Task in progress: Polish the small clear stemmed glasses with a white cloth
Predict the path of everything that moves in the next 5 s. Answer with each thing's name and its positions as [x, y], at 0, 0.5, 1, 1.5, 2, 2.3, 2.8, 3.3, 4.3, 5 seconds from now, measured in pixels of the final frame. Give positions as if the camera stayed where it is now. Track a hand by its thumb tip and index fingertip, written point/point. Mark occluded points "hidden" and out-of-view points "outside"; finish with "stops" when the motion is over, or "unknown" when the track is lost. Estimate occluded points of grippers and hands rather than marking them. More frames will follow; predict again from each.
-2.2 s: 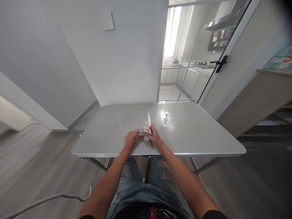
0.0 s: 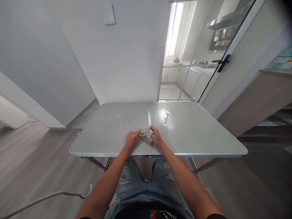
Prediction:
left hand: [143, 136]/[141, 131] [142, 135]/[141, 130] [143, 136]/[142, 130] [143, 137]/[141, 131] [142, 136]/[141, 130] [142, 136]/[141, 130] [142, 136]/[141, 130] [141, 134]/[139, 129] [145, 132]/[143, 133] [145, 131]/[143, 139]

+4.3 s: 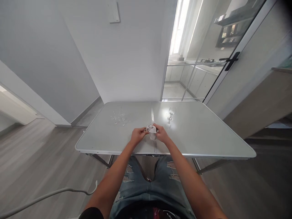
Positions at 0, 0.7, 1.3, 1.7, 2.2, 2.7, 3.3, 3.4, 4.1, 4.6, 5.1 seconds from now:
white cloth: [153, 131] [156, 135] [155, 128] [154, 127] [148, 132] [152, 126] [147, 128] [147, 124] [151, 118] [151, 123] [144, 130]
small clear stemmed glass: [149, 129] [150, 133] [150, 128] [148, 127] [145, 125] [148, 125] [146, 126] [147, 126] [150, 124] [148, 125] [145, 124]
left hand: [148, 131]/[146, 132] [148, 130]/[145, 138] [148, 131]/[149, 130] [145, 130]/[146, 132] [143, 128]/[144, 130] [144, 130]/[146, 133] [144, 130]/[145, 133] [144, 131]/[143, 134] [145, 130]/[146, 132] [144, 129]/[145, 131] [142, 128]/[143, 131]
right hand: [152, 132]/[151, 131] [154, 134]/[153, 134] [156, 124]/[156, 125] [154, 130]/[154, 129] [149, 128]/[149, 126] [157, 121]/[153, 123] [145, 129]/[144, 125] [143, 131]/[140, 129] [148, 114]/[147, 117] [156, 117]/[152, 120] [144, 126]/[146, 124]

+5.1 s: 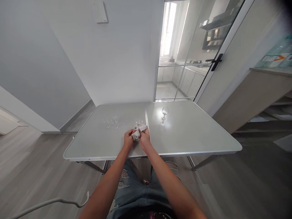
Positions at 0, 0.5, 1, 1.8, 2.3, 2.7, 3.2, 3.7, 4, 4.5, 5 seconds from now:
white cloth: [138, 133] [142, 130] [147, 121] [153, 121] [138, 130] [141, 131] [139, 138] [139, 141] [138, 137] [140, 135] [141, 138]
small clear stemmed glass: [139, 127] [141, 128] [142, 127] [140, 126] [135, 127] [140, 125] [134, 130] stops
left hand: [137, 131]/[137, 133] [138, 131]/[138, 136] [139, 132]/[140, 136] [136, 131]/[138, 134] [139, 135]/[139, 136] [138, 132]/[138, 132] [135, 130]/[135, 126] [133, 131]/[134, 126] [133, 131]/[133, 125] [130, 131]/[130, 125] [132, 133]/[131, 125]
right hand: [139, 129]/[141, 127] [145, 123]/[145, 124] [148, 122]/[147, 121] [153, 122]/[153, 122] [137, 128]/[139, 127] [140, 130]/[142, 129] [138, 135]/[139, 133] [139, 135]/[139, 134] [139, 136]/[139, 135] [143, 133]/[143, 131] [142, 137]/[145, 134]

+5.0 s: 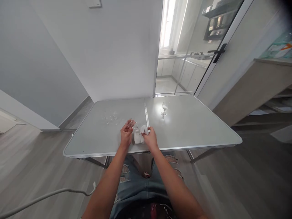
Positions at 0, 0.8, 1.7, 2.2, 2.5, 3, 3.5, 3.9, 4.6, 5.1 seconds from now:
white cloth: [141, 134] [143, 132] [141, 127] [137, 132] [141, 135] [145, 127] [155, 138] [144, 142] [177, 124] [174, 118]
small clear stemmed glass: [132, 125] [133, 126] [134, 125] [134, 125] [133, 126] [134, 126] [136, 127] [138, 128] [176, 113] [174, 109]
left hand: [132, 129]/[130, 120] [134, 130]/[132, 121] [134, 128]/[132, 121] [132, 128]/[131, 121] [131, 128]/[133, 121] [131, 127]/[132, 121] [133, 127]/[132, 121] [136, 130]/[135, 122] [136, 125]/[137, 132] [137, 125]/[137, 132]
right hand: [142, 133]/[145, 130] [143, 131]/[144, 130] [141, 131]/[141, 124] [141, 135]/[138, 135] [142, 136]/[138, 136] [145, 128]/[145, 127] [155, 126]/[151, 134] [139, 134]/[140, 134] [174, 113]/[174, 114] [173, 110]/[174, 109]

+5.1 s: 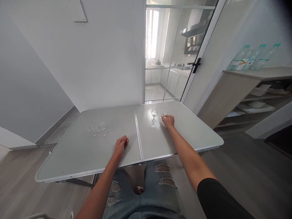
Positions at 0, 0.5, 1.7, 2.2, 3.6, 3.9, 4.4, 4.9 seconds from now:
white cloth: [164, 125] [163, 125] [168, 126] [146, 133] [140, 130] [140, 132] [140, 137] [144, 131]
small clear stemmed glass: [103, 128] [103, 128] [103, 128] [103, 128] [130, 130] [136, 130] [136, 131] [138, 130]
left hand: [127, 135]/[128, 143] [127, 135]/[128, 143] [127, 136]/[128, 143] [112, 135]/[114, 138] [129, 133]/[131, 135] [135, 136]/[135, 139] stops
right hand: [163, 117]/[163, 116] [161, 118]/[162, 117] [164, 120]/[169, 118] [148, 127]/[148, 126] [143, 128]/[143, 128] [143, 129]/[143, 129] [141, 136]/[143, 132] [142, 134]/[145, 132]

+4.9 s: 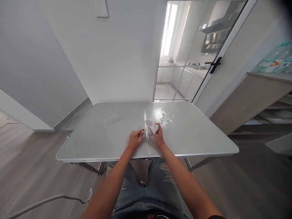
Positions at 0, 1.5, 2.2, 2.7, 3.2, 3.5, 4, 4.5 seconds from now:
white cloth: [153, 128] [152, 128] [149, 128] [147, 131] stops
small clear stemmed glass: [147, 127] [145, 130] [143, 129] [143, 131] stops
left hand: [143, 132]/[144, 135] [141, 131]/[136, 131] [137, 129]/[132, 131] stops
right hand: [151, 131]/[154, 129] [149, 129]/[153, 128] [148, 132]/[150, 125] [147, 134]/[146, 127] [152, 139]/[146, 128] [151, 129]/[150, 122] [150, 131]/[151, 120] [151, 136]/[147, 124]

